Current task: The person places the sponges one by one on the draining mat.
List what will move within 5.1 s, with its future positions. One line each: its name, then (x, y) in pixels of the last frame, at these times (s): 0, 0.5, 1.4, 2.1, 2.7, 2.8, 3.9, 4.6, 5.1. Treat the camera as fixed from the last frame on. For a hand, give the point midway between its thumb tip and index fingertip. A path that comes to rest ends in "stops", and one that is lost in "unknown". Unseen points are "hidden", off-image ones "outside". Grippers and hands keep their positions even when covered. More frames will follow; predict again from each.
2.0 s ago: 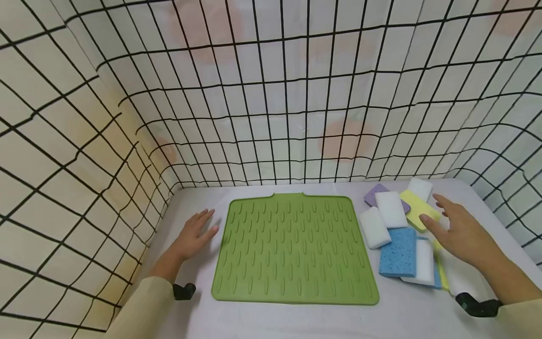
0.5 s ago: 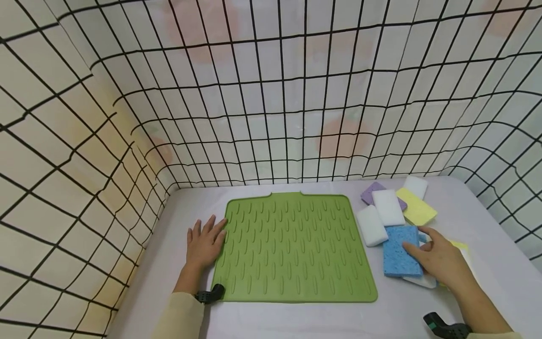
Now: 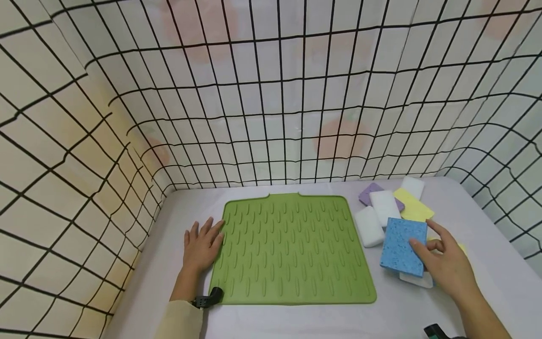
blue sponge: (404, 246) (359, 249) (274, 264) (236, 268) (229, 272) stops
right hand: (422, 228) (375, 230) (287, 246) (250, 249) (244, 253) (245, 254) (294, 238) (381, 225) (379, 225)

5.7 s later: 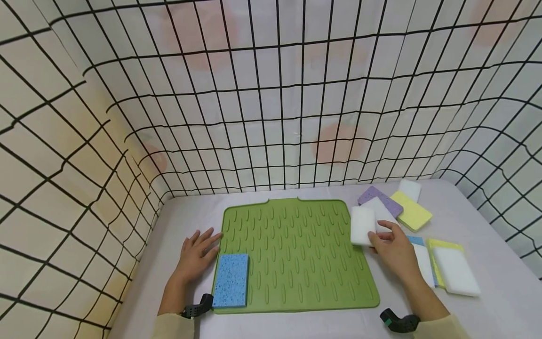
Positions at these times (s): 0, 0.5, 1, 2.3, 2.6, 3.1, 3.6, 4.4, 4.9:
white sponge: (363, 226) (335, 241) (308, 258) (258, 279) stops
right hand: (376, 226) (347, 238) (319, 253) (269, 271) (269, 271) (269, 271) (311, 245) (384, 211) (393, 215)

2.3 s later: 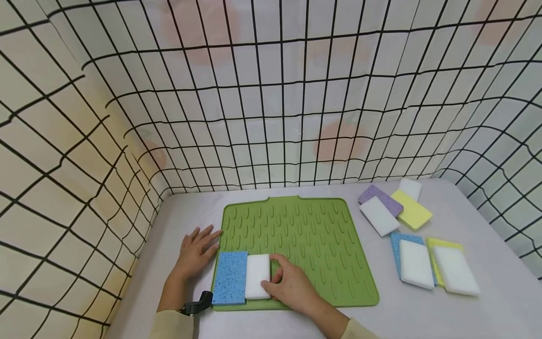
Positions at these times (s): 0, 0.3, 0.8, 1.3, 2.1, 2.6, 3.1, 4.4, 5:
white sponge: (379, 216) (379, 216) (379, 216) (379, 216) (379, 216) (378, 216) (379, 216) (337, 243) (301, 267)
right hand: (269, 270) (269, 269) (269, 269) (311, 243) (384, 210) (394, 214) (391, 214) (347, 238) (310, 258)

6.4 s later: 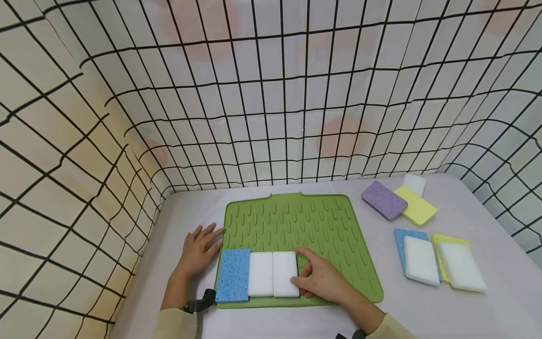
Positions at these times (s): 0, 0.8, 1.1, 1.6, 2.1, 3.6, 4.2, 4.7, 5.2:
white sponge: (421, 260) (421, 260) (421, 260) (423, 259) (421, 258) (391, 257) (341, 259) (315, 268) (310, 270)
right hand: (295, 263) (374, 236) (414, 238) (430, 247) (428, 246) (392, 245) (345, 246) (318, 256) (313, 257)

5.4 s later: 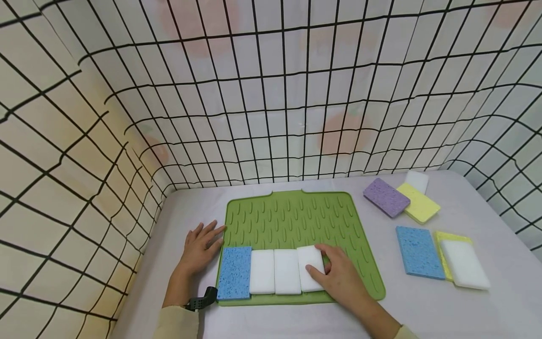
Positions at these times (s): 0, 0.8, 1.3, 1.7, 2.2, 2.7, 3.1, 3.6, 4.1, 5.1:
blue sponge: (420, 251) (420, 251) (420, 251) (413, 248) (415, 248) (410, 248) (402, 254) (387, 250) (343, 262) (340, 266)
right hand: (314, 256) (315, 258) (366, 235) (420, 235) (425, 240) (416, 242) (414, 238) (400, 231) (352, 242) (349, 246)

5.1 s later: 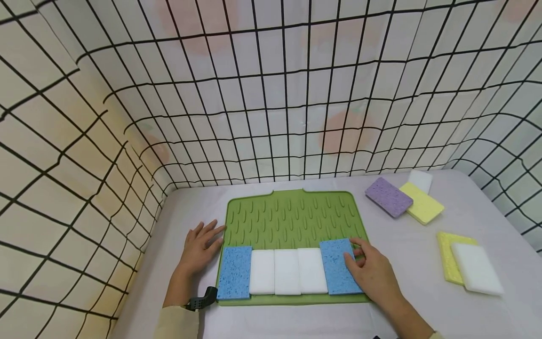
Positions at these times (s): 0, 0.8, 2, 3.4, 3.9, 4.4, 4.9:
white sponge: (477, 268) (477, 268) (475, 268) (392, 253) (370, 262) (372, 252) (321, 227)
yellow sponge: (449, 254) (449, 254) (449, 254) (411, 233) (414, 242) stops
right hand: (350, 246) (361, 241) (491, 256) (399, 236) (376, 246) (379, 234) (330, 211)

